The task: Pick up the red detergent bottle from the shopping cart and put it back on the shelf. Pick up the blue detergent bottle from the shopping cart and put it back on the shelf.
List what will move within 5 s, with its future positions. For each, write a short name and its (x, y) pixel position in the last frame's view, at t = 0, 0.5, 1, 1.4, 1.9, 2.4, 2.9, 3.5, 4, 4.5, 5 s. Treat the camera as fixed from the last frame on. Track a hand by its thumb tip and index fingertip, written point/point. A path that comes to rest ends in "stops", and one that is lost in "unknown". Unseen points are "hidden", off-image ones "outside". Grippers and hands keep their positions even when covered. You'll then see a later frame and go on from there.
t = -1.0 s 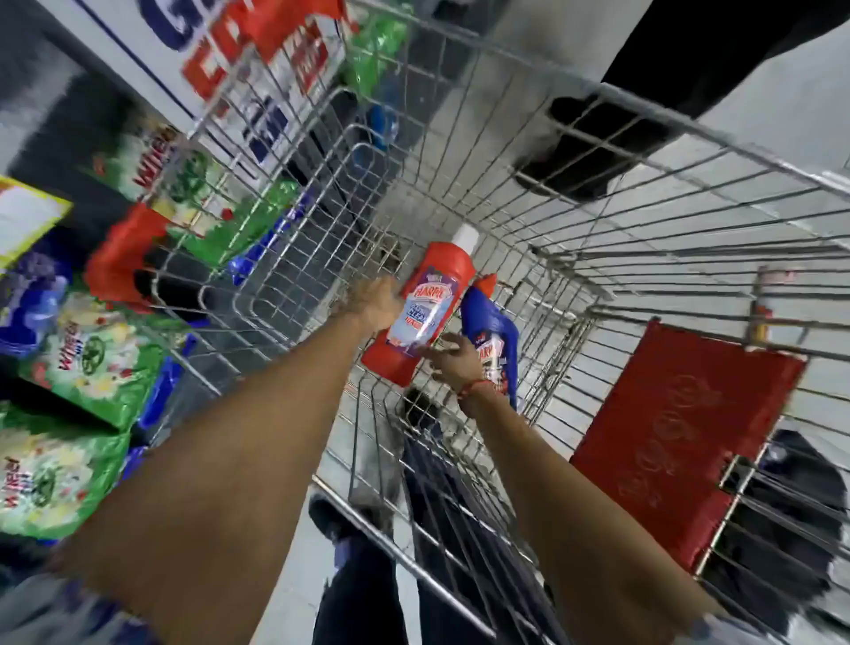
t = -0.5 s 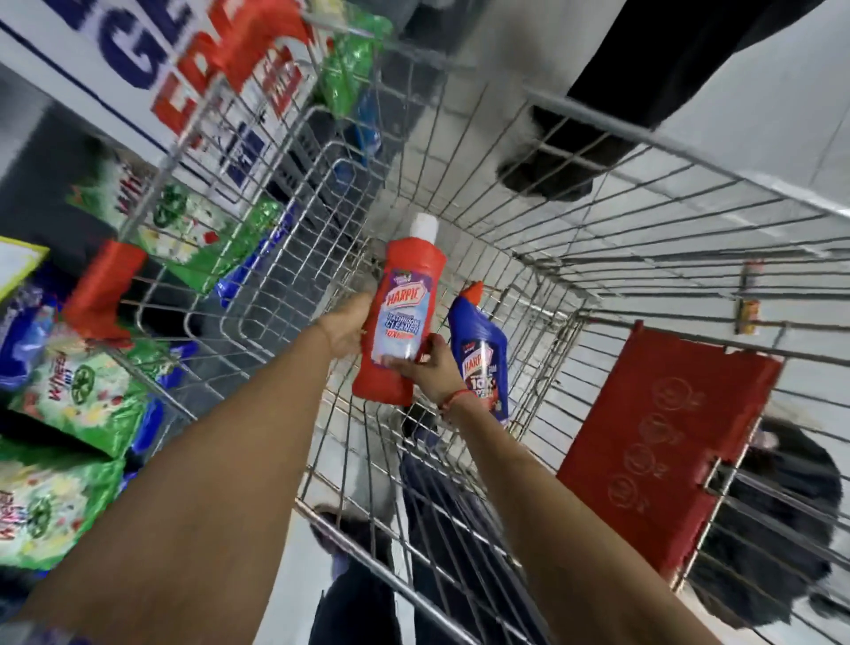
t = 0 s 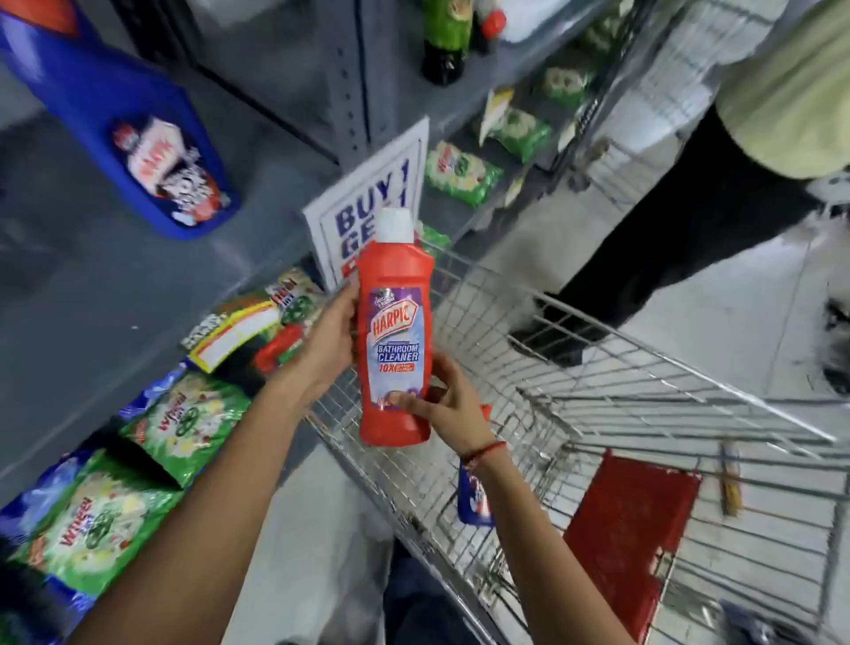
red Harpic bottle with white cap: (394, 335) outside hidden hidden hidden hidden hidden hidden hidden hidden hidden
blue Harpic bottle with orange cap: (475, 487) (475, 487) (475, 487) (475, 487) (475, 487) (475, 487) (475, 487) (482, 467) (475, 469) (456, 399) (297, 324)
left hand: (360, 282)/(397, 305) outside unknown
right hand: (390, 403)/(408, 359) outside outside outside outside outside (345, 387)/(341, 384) (488, 507)/(500, 507) (456, 499)/(484, 489) (442, 446)/(457, 421) (292, 412)/(298, 358)

